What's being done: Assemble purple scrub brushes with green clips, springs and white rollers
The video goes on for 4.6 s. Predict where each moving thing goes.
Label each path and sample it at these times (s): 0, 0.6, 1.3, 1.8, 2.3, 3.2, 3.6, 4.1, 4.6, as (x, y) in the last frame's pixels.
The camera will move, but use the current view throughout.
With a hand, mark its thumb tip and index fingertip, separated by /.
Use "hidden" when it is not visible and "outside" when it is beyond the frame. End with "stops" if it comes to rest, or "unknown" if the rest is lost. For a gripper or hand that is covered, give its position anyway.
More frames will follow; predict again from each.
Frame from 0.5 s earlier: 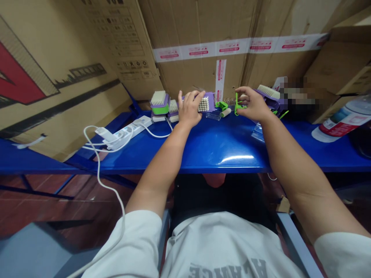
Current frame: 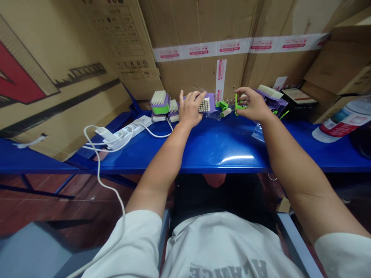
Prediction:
right hand: (232, 113)/(232, 94) (231, 113)/(231, 95) (231, 114)/(231, 96) (231, 115)/(230, 96) (230, 116)/(229, 97) (229, 117)/(227, 98) stops

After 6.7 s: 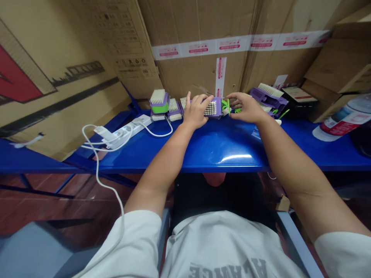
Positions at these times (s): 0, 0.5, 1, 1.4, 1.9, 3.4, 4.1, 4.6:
right hand: (226, 118)/(224, 100) (228, 118)/(224, 101) (226, 119)/(223, 101) (226, 119)/(223, 101) (226, 119)/(223, 101) (224, 120)/(222, 102) (223, 121)/(222, 107) (221, 117)/(224, 105)

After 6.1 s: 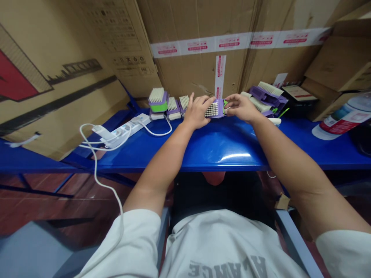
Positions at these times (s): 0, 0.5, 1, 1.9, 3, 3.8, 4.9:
purple scrub brush with white bristles: (212, 109) (213, 110) (214, 109) (216, 110) (208, 102) stops
white roller in green holder: hidden hidden hidden hidden (226, 111) (231, 112) (235, 111)
left hand: (208, 118)/(215, 99) (208, 120)/(217, 99) (209, 119)/(218, 98) (211, 119)/(222, 99) (210, 112)/(208, 90) stops
right hand: (224, 115)/(226, 102) (220, 119)/(225, 104) (217, 119)/(222, 105) (216, 113)/(220, 112) (226, 106)/(225, 102) (228, 114)/(230, 105) (232, 119)/(231, 116)

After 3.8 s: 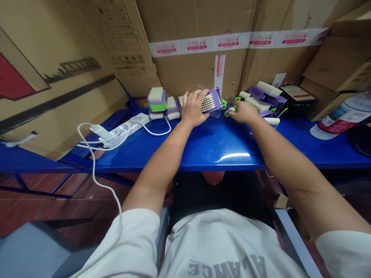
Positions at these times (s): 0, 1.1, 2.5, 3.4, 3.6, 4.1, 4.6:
white roller in green holder: (230, 112) (234, 111) (238, 95) (232, 96) (230, 96) (228, 99) (227, 100)
right hand: (227, 114)/(229, 105) (231, 119)/(230, 116) (238, 83)/(232, 93) (227, 92)/(229, 89) (225, 95)/(227, 90) (223, 99)/(224, 94) (222, 100)/(223, 96)

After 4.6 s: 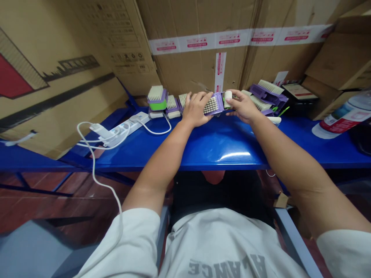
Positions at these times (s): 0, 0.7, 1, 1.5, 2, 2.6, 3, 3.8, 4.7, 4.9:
purple scrub brush with white bristles: (210, 104) (210, 105) (211, 105) (211, 105) (210, 106) (210, 106) (211, 105) (211, 108) (219, 112) (219, 112)
left hand: (210, 116)/(213, 94) (210, 116)/(213, 94) (210, 116)/(214, 94) (210, 116)/(214, 94) (207, 116)/(213, 95) (208, 116)/(213, 95) (208, 115)/(212, 94) (208, 117)/(214, 96) (214, 120)/(221, 98) (213, 120)/(220, 99)
right hand: (222, 99)/(224, 94) (221, 100)/(223, 94) (223, 101)/(223, 94) (221, 103)/(222, 99) (221, 104)/(224, 102) (220, 102)/(223, 104) (222, 101)/(223, 103) (220, 106)/(222, 105) (217, 97)/(219, 104) (217, 96)/(218, 104)

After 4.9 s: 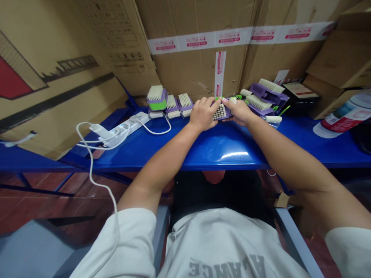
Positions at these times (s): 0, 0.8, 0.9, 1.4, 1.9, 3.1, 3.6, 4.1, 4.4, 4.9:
purple scrub brush with white bristles: (219, 111) (215, 104) (215, 106) (215, 107) (217, 109) (215, 109) (216, 108) (215, 109) (212, 109) (212, 109)
white roller in green holder: (232, 102) (236, 97) (235, 98) (235, 104) (237, 108) hidden hidden hidden (233, 111) (234, 111)
left hand: (213, 120)/(220, 99) (223, 109)/(213, 85) (217, 101)/(209, 93) (216, 102)/(209, 99) (218, 107)/(209, 102) (218, 105)/(209, 101) (221, 105)/(208, 101) (217, 104)/(207, 101) (211, 103)/(204, 103) (212, 104)/(204, 102)
right hand: (217, 96)/(218, 103) (222, 86)/(219, 97) (222, 86)/(220, 97) (231, 81)/(220, 97) (231, 85)/(224, 97) (220, 95)/(225, 99) (218, 94)/(225, 97) (219, 92)/(225, 99) (219, 88)/(219, 100) (218, 93)/(222, 100)

